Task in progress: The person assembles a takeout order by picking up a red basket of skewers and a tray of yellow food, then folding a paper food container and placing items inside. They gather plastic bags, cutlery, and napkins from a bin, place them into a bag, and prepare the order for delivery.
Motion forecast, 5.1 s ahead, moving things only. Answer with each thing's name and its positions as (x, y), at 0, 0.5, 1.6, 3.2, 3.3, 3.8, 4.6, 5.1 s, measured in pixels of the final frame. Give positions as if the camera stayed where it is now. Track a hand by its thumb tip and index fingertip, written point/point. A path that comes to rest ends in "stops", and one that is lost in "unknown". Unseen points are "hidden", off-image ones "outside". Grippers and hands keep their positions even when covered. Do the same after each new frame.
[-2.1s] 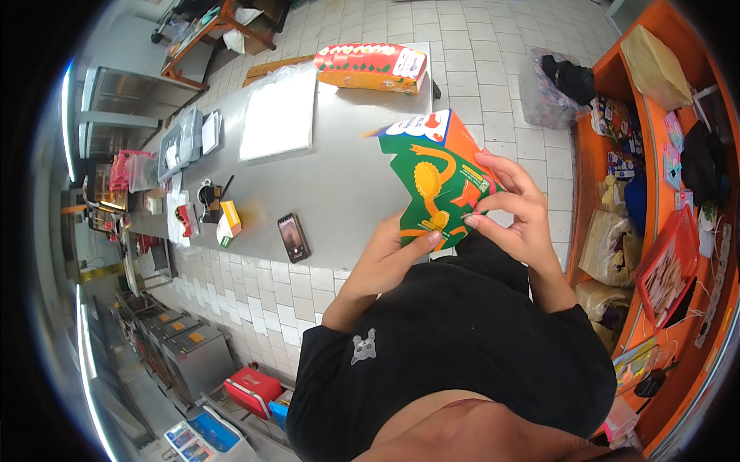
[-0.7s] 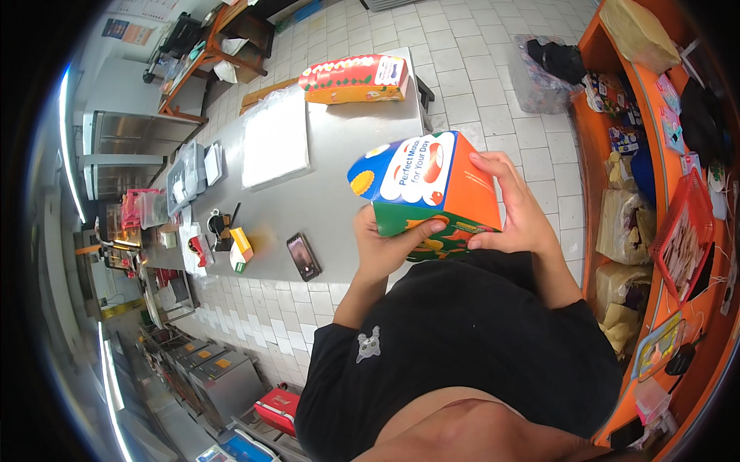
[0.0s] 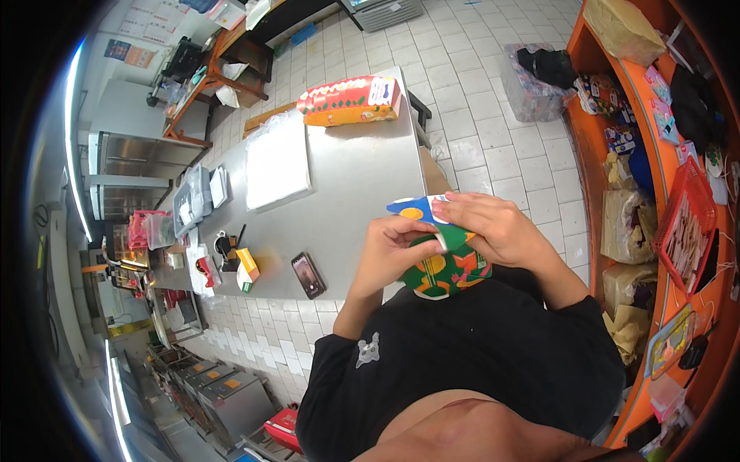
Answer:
colorful paper food box: (442, 248) (445, 234) (426, 221) (375, 234) stops
stack of colorful paper food boxes: (349, 100) (349, 100) (349, 100) (349, 100) (348, 105) (277, 191) (341, 233) (331, 215)
shorter stack of colorful paper food boxes: hidden hidden hidden hidden hidden (343, 175) (373, 148) (366, 158)
left hand: (433, 259)/(433, 220) (439, 252)/(446, 228) (365, 204)/(433, 189) outside (244, 453)/(207, 437) (277, 187)/(253, 209) (322, 263)/(303, 236) (322, 246)/(302, 207)
right hand: (463, 227)/(441, 208) (472, 207)/(461, 190) (467, 265)/(451, 263) (374, 113)/(358, 76) (370, 113)/(359, 74) (353, 183)/(335, 136) (385, 166)/(382, 111) (383, 184)/(380, 119)

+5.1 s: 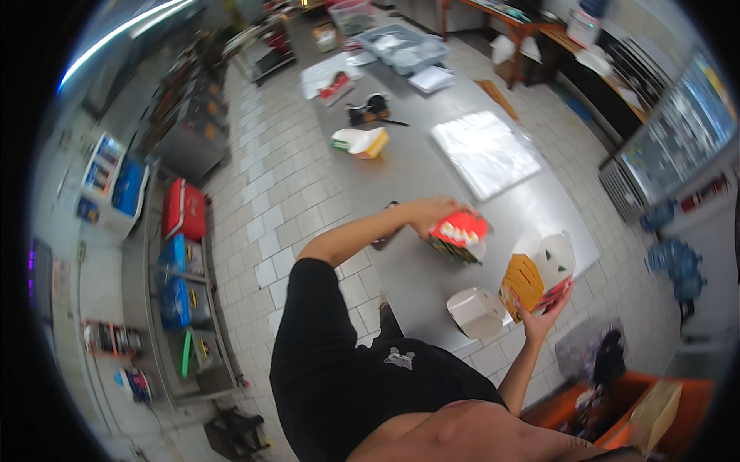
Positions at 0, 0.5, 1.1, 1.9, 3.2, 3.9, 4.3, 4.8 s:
colorful paper food box: (476, 312) (476, 312) (476, 312) (476, 312) (476, 312) (452, 306) (464, 311) (495, 196)
stack of colorful paper food boxes: (459, 234) (453, 185) (458, 192) (507, 205) (477, 224) (479, 225) stops
shorter stack of colorful paper food boxes: (538, 277) (519, 254) (524, 258) hidden hidden hidden hidden hidden
left hand: (431, 240)/(467, 208) (451, 231)/(453, 191) (470, 251)/(465, 206) (511, 227)/(467, 193) (472, 256)/(438, 200) (433, 329)/(425, 286) (445, 340)/(455, 286) (495, 255)/(462, 201)
right hand: (519, 301)/(572, 281) (502, 287)/(552, 262) (504, 285)/(551, 276) (504, 253)/(520, 264) (478, 340)/(508, 294) (462, 332)/(480, 294) (464, 345)/(486, 290) (502, 211)/(540, 191)

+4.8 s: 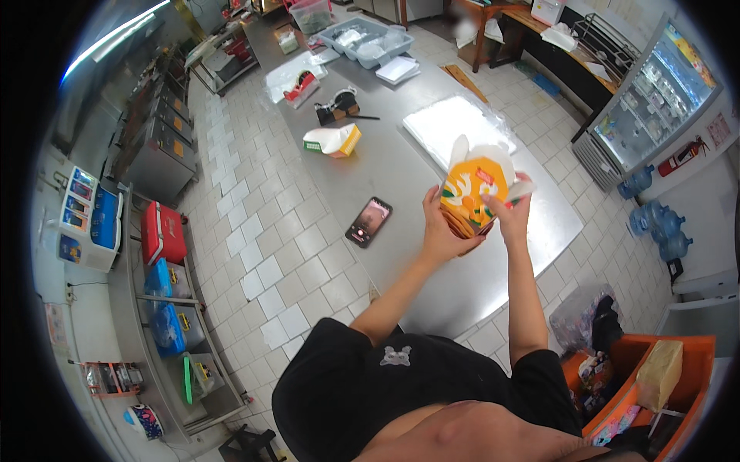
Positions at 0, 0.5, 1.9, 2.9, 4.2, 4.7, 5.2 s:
colorful paper food box: (480, 182) (456, 202) hidden hidden hidden hidden hidden
stack of colorful paper food boxes: (466, 217) (469, 220) (481, 228) (263, 170) (254, 95) (274, 107) hidden
small yellow, green and white paper box: (332, 141) (332, 141) (326, 144) (208, 156) (241, 92) hidden hidden
left hand: (485, 240)/(445, 191) (483, 243)/(446, 196) (339, 177)/(339, 176) (210, 178)/(211, 177) (236, 98)/(238, 98) (266, 82)/(270, 82) (274, 102)/(276, 102)
right hand: (488, 197)/(523, 172) (480, 221)/(504, 196) (449, 248)/(499, 238) (241, 192)/(257, 172) (249, 90)/(249, 95) (283, 95)/(283, 102) (302, 103)/(304, 108)

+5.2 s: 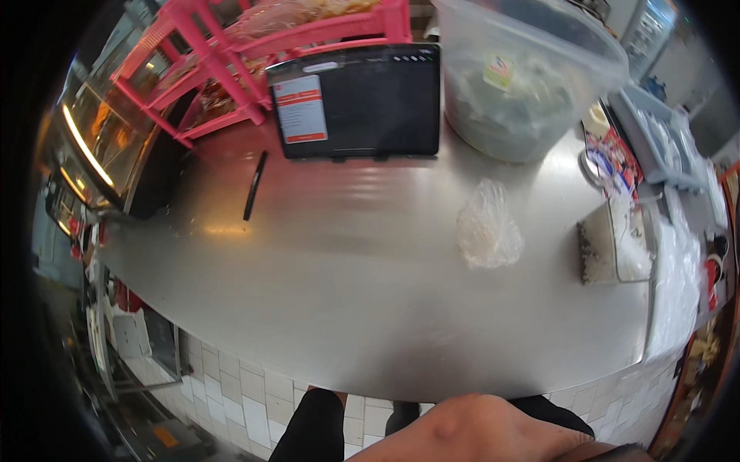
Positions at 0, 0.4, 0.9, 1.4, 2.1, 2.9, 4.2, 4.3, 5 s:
crumpled clear plastic wrapper: (489, 226) (489, 226) (489, 226) (519, 438) (670, 392) (676, 370) (732, 292) (736, 275) hidden
thin roll of tape: (597, 167) (597, 167) (597, 167) (597, 167) (655, 264) (680, 352) (717, 264) (710, 260) (666, 233)
stack of red and blue flyers: (613, 156) (613, 156) (613, 156) (613, 156) (613, 156) (580, 179) (737, 215) hidden (701, 233)
left hand: (364, 351)/(362, 347) (368, 363)/(366, 358) (419, 413)/(421, 411) (568, 232)/(567, 231) (648, 217)/(651, 212) (578, 182)/(544, 163) (733, 235)/(725, 196) (735, 245)/(733, 216) (704, 224)/(696, 213)
right hand: (451, 306)/(450, 307) (429, 332)/(435, 326) (479, 324)/(491, 280) (525, 437)/(524, 419) (689, 366)/(678, 356) (689, 355)/(685, 352) (737, 273)/(730, 260) (737, 263)/(735, 248) (689, 240)/(688, 234)

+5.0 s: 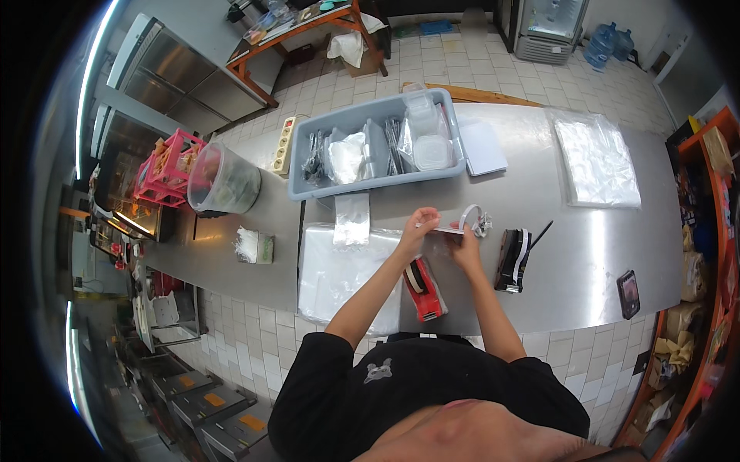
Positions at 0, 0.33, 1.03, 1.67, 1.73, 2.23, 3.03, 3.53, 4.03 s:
crumpled clear plastic wrapper: hidden hidden (494, 151) (538, 169) (541, 173) (545, 193) (488, 281) (484, 296) (478, 293)
thin roll of tape: (471, 219) (510, 216) (525, 132) (541, 152) (544, 156) (537, 158) (504, 241) (508, 260) (500, 255)
stack of red and blue flyers: (445, 230) (467, 188) (484, 149) (473, 166) stops
small bunch of red and blue flyers: hidden hidden hidden hidden hidden (503, 156) (467, 253) (468, 262) (456, 260)
left hand: (435, 220)/(433, 207) (395, 198)/(407, 192) (381, 282)/(378, 275) (374, 276)/(365, 266) (368, 265)/(359, 256) (367, 222)/(348, 210) (435, 102)/(411, 73) (417, 91)/(407, 86) (435, 111)/(427, 87)
right hand: (447, 234)/(454, 226) (485, 197)/(493, 191) (504, 133)/(506, 128) (550, 153)/(546, 150) (554, 154)/(550, 151) (543, 157)/(534, 164) (492, 250)/(486, 254) (495, 271)/(487, 272) (485, 266)/(480, 266)

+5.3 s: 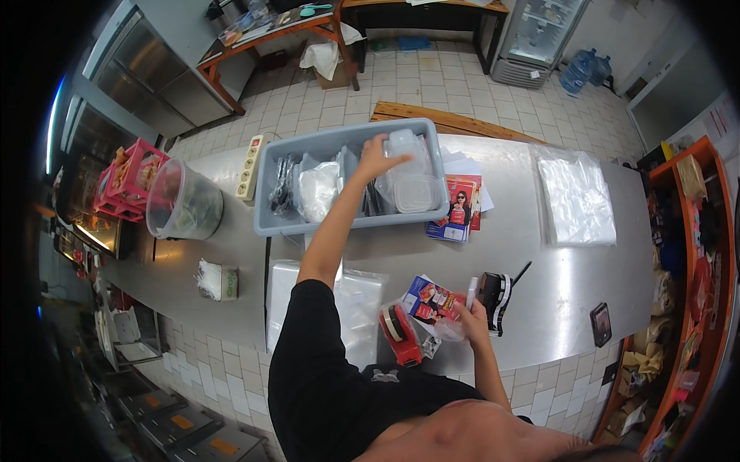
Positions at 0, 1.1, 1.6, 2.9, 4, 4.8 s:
stack of small clear plastic containers: (415, 192) (415, 192) (415, 192) (411, 194) (414, 260) (353, 259)
clear plastic bag: (390, 185) (367, 183) (333, 194) (374, 292) stops
left hand: (403, 154)/(383, 139) (349, 189)/(354, 188) (286, 207)/(298, 196) (394, 207)/(401, 191) (411, 285)/(407, 242) (364, 279)/(343, 251)
right hand: (456, 305)/(459, 295) (415, 175)/(421, 145) (413, 176)/(423, 145) (437, 191)/(448, 167) (409, 286)/(425, 246) (411, 174)/(409, 168)

